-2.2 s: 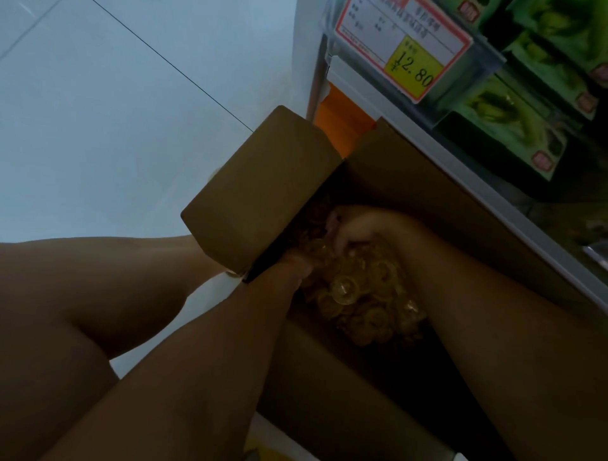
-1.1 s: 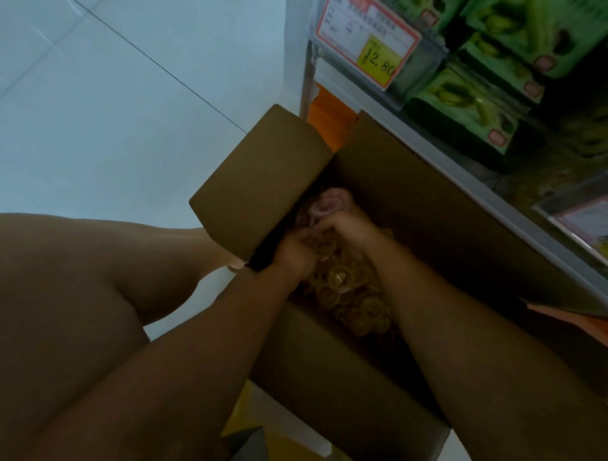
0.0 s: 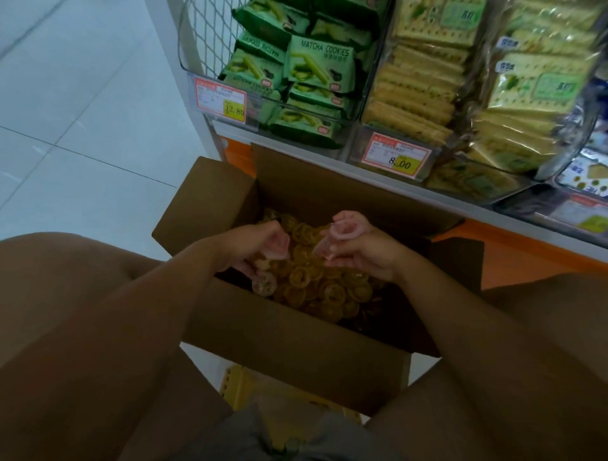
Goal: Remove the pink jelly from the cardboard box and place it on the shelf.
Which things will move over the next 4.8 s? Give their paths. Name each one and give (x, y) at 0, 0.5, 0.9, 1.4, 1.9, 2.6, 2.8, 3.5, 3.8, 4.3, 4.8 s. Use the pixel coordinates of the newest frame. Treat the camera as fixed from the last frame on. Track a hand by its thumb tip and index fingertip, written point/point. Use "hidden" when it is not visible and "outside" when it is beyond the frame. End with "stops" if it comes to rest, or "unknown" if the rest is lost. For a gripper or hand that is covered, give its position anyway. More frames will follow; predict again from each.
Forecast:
pink jelly cup: (345, 229) (346, 232) (350, 223) (424, 133) hidden outside outside outside hidden hidden hidden
pink jelly cup: (275, 244) (306, 251) (305, 227) (337, 111) hidden hidden hidden hidden hidden hidden hidden
pink jelly cup: hidden (294, 264) (296, 251) hidden hidden hidden hidden hidden hidden hidden hidden
left hand: (285, 232)/(288, 246) (324, 234)/(317, 244) (328, 235)/(326, 225) (394, 108)/(369, 120) unknown
right hand: (330, 253)/(329, 221) (329, 259)/(325, 223) (332, 248)/(331, 205) (407, 125)/(395, 117) unknown

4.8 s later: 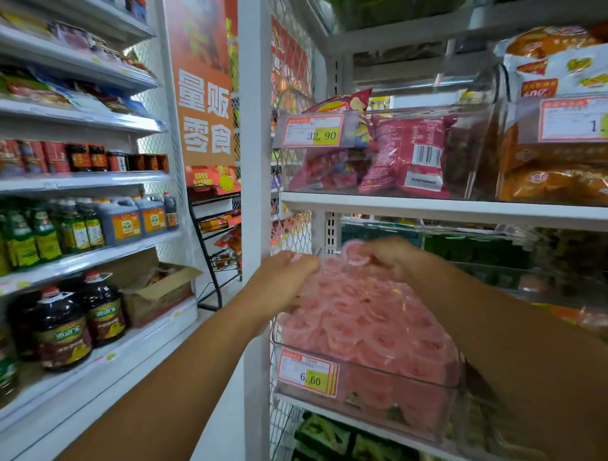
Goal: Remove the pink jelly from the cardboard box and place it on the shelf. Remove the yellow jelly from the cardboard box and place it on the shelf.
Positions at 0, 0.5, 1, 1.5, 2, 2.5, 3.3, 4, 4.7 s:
pink jelly cup: (356, 253) (334, 251) (341, 252) (348, 253) (355, 254) stops
pink jelly cup: (317, 268) (322, 264) (334, 260) (344, 262) (331, 253) stops
yellow jelly cup: hidden hidden hidden (321, 262) (317, 260) (324, 262) (393, 256) (495, 421) (482, 426)
left hand: (321, 267)/(310, 266) (337, 274)/(331, 257) (341, 275)/(336, 226) (340, 272)/(329, 219) (337, 265)/(320, 254) (339, 281)/(324, 257) (365, 283)/(358, 258) (479, 361)/(479, 306) (454, 292)/(460, 271)
right hand: (355, 254)/(355, 254) (329, 251)/(333, 253) (327, 254)/(326, 264) (335, 250)/(328, 259) (359, 263)/(362, 256) (350, 245)/(351, 253) (396, 248)/(397, 252) (504, 405)/(499, 405) (496, 344)/(488, 343)

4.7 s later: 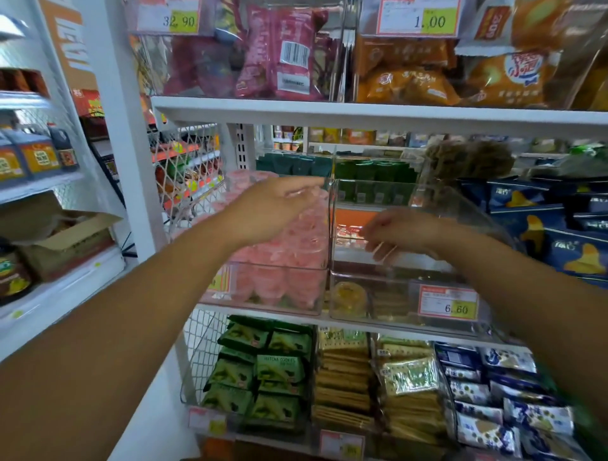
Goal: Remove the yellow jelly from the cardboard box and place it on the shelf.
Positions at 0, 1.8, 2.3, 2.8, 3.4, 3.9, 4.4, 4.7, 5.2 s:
yellow jelly cup: hidden hidden hidden hidden hidden outside outside outside (353, 416)
yellow jelly cup: hidden hidden hidden hidden hidden outside outside outside (316, 418)
left hand: (318, 189)/(329, 172) outside outside outside outside outside outside outside (353, 443)/(350, 392)
right hand: (363, 237)/(360, 239) outside outside outside outside outside outside outside (356, 415)/(349, 403)

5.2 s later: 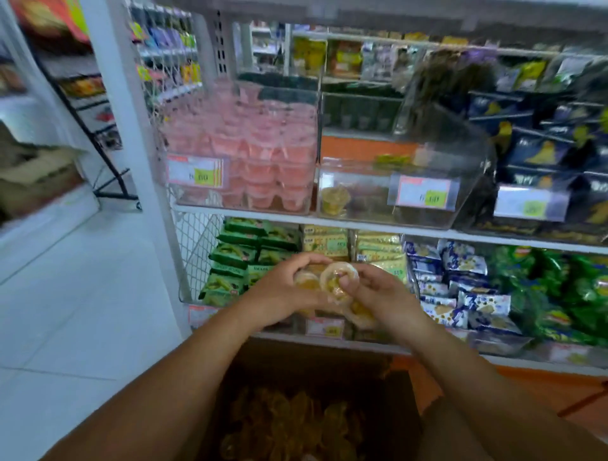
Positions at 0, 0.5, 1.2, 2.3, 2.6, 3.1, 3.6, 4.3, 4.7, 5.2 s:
yellow jelly cup: (338, 279) (379, 143) (365, 203) stops
yellow jelly cup: (361, 312) (415, 147) (398, 177) (396, 204) hidden hidden hidden hidden hidden hidden
yellow jelly cup: (307, 281) (306, 119) (301, 125) (310, 117) (356, 109) (406, 124) (435, 186) hidden hidden hidden
yellow jelly cup: hidden hidden hidden hidden hidden (373, 105) (352, 114) (350, 110) (352, 105) (340, 178)
left hand: (338, 297)/(336, 262) (332, 141)/(349, 88) (329, 142)/(335, 98) (338, 133)/(347, 86) (380, 130)/(382, 83) (404, 121)/(389, 91) (370, 122)/(371, 93) (372, 119)/(373, 91) (366, 96)/(367, 53) (328, 123)/(330, 99)
right hand: (340, 280)/(334, 274) (373, 142)/(369, 137) (371, 184)/(367, 186) (397, 197)/(393, 201) (379, 97)/(359, 125) (411, 121)/(397, 122) (442, 189)/(421, 186) (400, 159)/(381, 146) (361, 93)/(342, 97) (344, 178)/(346, 178)

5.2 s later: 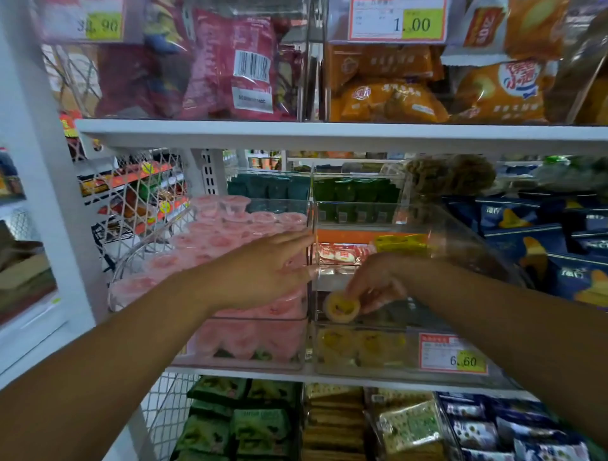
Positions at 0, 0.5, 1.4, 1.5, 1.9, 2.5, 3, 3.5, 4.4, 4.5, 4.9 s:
left hand: (319, 269)/(320, 229) (316, 271)/(320, 228) outside outside outside outside outside outside outside outside outside
right hand: (345, 307)/(348, 304) (337, 300)/(343, 299) outside outside outside outside outside outside outside outside outside

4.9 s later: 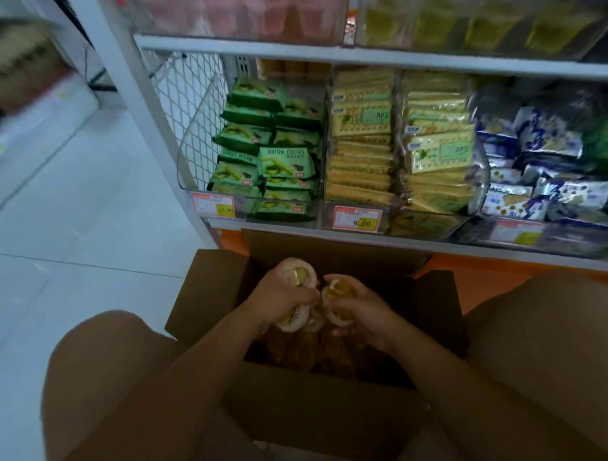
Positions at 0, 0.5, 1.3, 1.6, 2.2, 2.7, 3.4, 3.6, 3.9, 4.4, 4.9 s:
yellow jelly cup: (313, 319) (335, 274) (339, 290) (344, 256) hidden outside outside stops
yellow jelly cup: (338, 300) (363, 271) (362, 298) (367, 277) outside outside outside outside outside outside outside
bunch of yellow jelly cups: (295, 293) (302, 265) (298, 278) (292, 255) outside outside outside outside outside outside outside
left hand: (320, 293)/(313, 271) (331, 261)/(323, 241) (337, 271)/(321, 254) (323, 245)/(319, 240) outside outside outside outside outside outside outside
right hand: (322, 297)/(322, 275) (354, 254)/(357, 254) (339, 264)/(342, 268) (345, 254)/(338, 247) outside outside outside (498, 1)/(478, 16) outside outside outside

